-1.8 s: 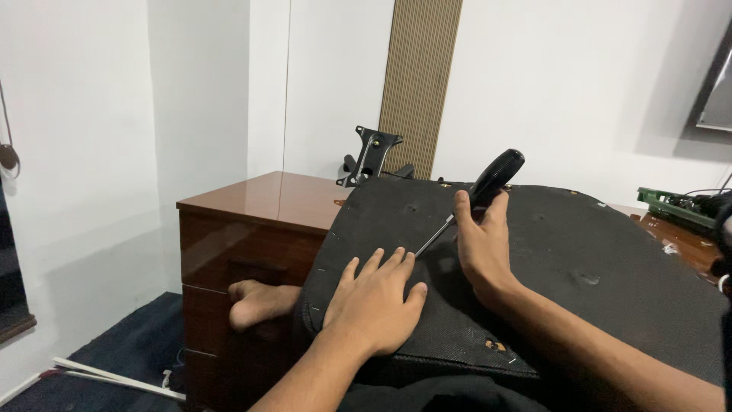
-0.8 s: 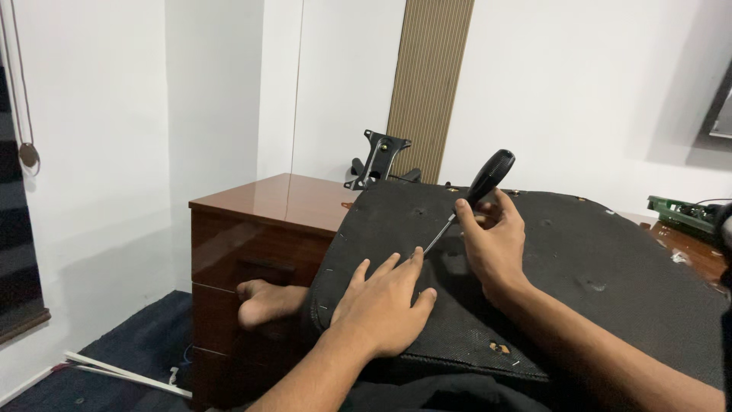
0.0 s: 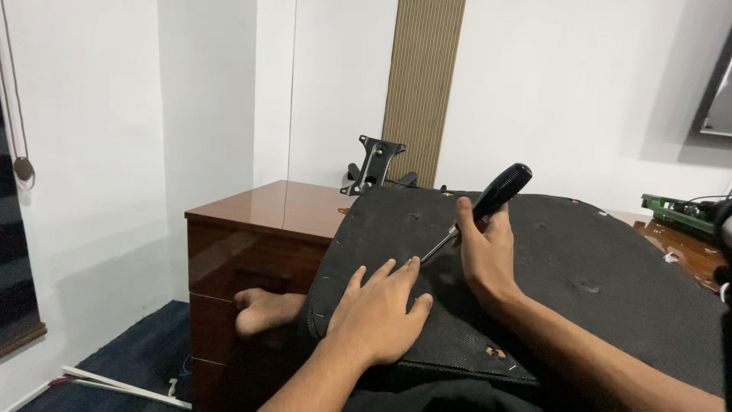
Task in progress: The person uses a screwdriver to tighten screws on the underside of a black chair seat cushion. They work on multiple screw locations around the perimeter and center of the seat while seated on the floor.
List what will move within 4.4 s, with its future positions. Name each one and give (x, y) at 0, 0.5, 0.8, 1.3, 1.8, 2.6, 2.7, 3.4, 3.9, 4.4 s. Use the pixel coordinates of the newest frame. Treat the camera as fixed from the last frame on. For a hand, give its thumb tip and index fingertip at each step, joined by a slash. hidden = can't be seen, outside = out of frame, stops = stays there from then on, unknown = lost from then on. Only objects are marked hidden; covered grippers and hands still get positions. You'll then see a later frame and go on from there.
black-handled screwdriver: (480, 209) (474, 201) (479, 204) (473, 199) (477, 205) (472, 201) (471, 198) (468, 198) (477, 203) (467, 197)
right hand: (462, 203)/(470, 209) (453, 200)/(472, 198) (472, 200)/(475, 198) (461, 202)/(490, 179) (453, 204)/(470, 211) (451, 204)/(476, 198) (453, 203)/(475, 195) (450, 205)/(471, 193) (470, 205)/(472, 201) (458, 208)/(482, 188)

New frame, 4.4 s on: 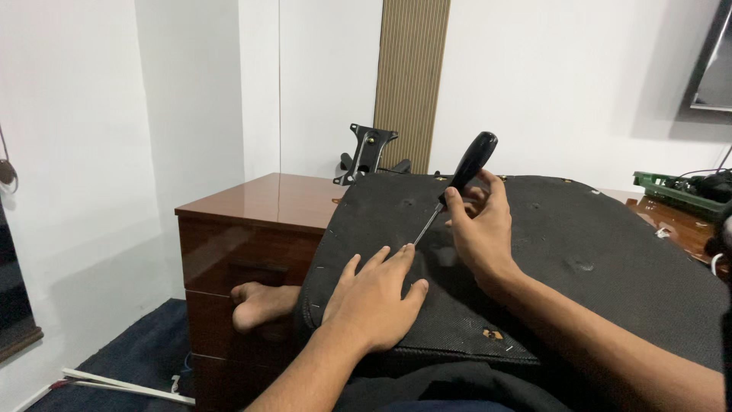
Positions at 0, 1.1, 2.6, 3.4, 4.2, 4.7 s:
black-handled screwdriver: (460, 181) (474, 189) (468, 184) (467, 184) (467, 183) (472, 190)
right hand: (451, 192)/(475, 171) (469, 183)/(472, 177) (462, 188)/(488, 169) (466, 188)/(485, 167) (462, 187)/(481, 167) (452, 186)/(469, 182)

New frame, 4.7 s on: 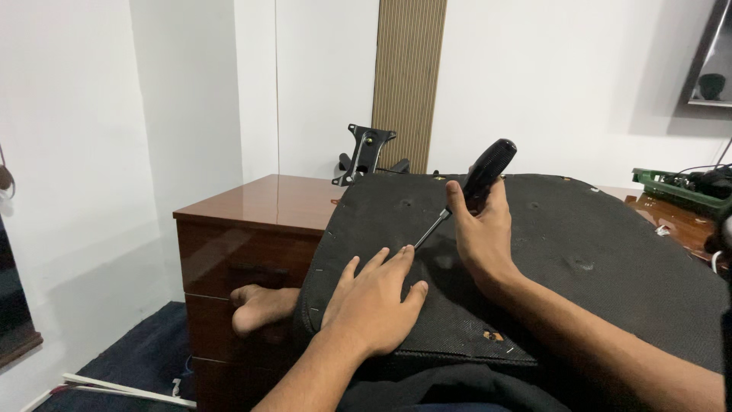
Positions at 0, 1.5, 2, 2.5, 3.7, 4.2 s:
black-handled screwdriver: (470, 190) (475, 190) (468, 186) (470, 189) (468, 188) (487, 194)
left hand: (420, 285)/(404, 249) (420, 286)/(404, 251) (421, 287)/(403, 249) (421, 286)/(403, 249) (421, 286)/(403, 249) (444, 295)/(410, 252)
right hand: (450, 186)/(467, 181) (467, 182)/(470, 183) (461, 185)/(474, 174) (459, 185)/(472, 187) (472, 183)/(483, 170) (483, 186)/(496, 186)

